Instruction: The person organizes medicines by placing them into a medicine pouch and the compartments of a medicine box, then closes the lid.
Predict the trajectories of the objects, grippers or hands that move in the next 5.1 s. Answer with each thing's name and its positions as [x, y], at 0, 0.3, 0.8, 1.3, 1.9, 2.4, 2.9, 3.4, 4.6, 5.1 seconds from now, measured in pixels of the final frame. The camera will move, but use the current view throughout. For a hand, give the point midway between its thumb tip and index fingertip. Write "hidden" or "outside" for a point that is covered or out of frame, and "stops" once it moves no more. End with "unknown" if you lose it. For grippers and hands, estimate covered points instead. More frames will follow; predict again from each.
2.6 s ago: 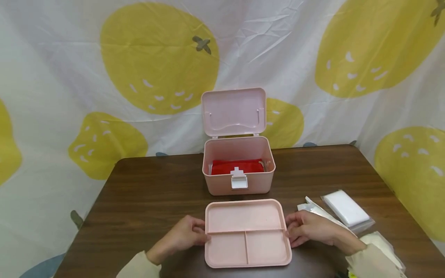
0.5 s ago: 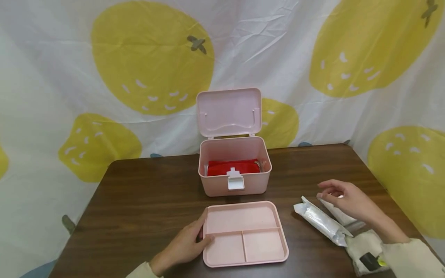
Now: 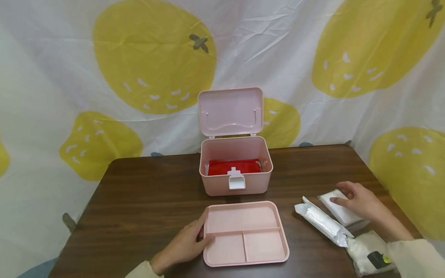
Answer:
wrapped white bandage roll: [323, 222] [323, 222] [321, 222] [319, 224] [318, 220] [307, 210] [287, 206] [267, 207] [234, 216] [234, 218]
right hand: [328, 191] [319, 200] [307, 211] [306, 215] [304, 211] [294, 202] [279, 200] [261, 203] [228, 213] [227, 214]

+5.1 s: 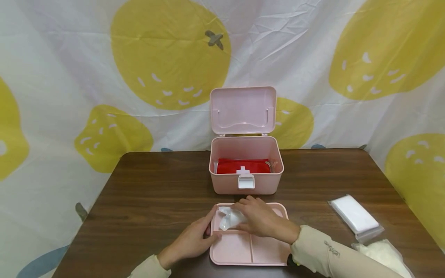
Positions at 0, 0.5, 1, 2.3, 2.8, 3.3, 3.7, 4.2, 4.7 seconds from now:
right hand: [235, 213] [236, 213] [236, 213] [249, 208] [278, 196] [309, 187] [325, 187] [339, 192] [346, 196]

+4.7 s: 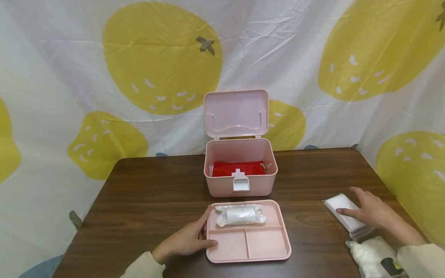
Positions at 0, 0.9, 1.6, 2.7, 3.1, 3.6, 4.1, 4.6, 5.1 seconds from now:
flat white gauze packet: [348, 215] [345, 212] [339, 206] [305, 208] [293, 211] [270, 218] [247, 228] [231, 235] [226, 236]
left hand: [217, 218] [217, 217] [217, 217] [217, 217] [217, 217] [217, 216] [216, 216] [216, 211] [215, 207]
right hand: [340, 195] [341, 205] [336, 198] [301, 202] [289, 204] [270, 213] [248, 222] [233, 229] [228, 231]

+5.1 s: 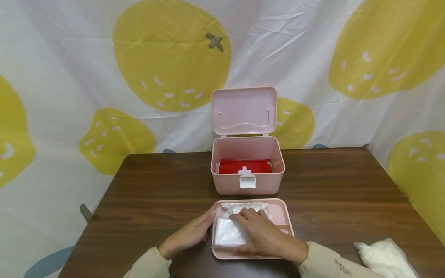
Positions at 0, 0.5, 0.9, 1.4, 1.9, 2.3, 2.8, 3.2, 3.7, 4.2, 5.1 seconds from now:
left hand: [221, 204] [224, 213] stops
right hand: [234, 228] [233, 232] [239, 232] [242, 233] [244, 235] [245, 239] [245, 240] [243, 238] [248, 237] [258, 232] [307, 218]

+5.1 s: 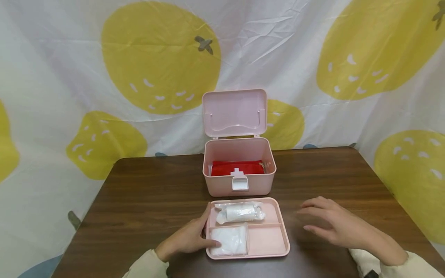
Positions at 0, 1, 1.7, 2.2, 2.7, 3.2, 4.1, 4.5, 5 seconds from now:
bag of cream-colored gloves: [368, 261] [368, 261] [374, 256] [356, 239] [338, 222] [317, 214] [275, 218] [266, 228] [264, 237]
right hand: [298, 216] [352, 225] [362, 239] unknown

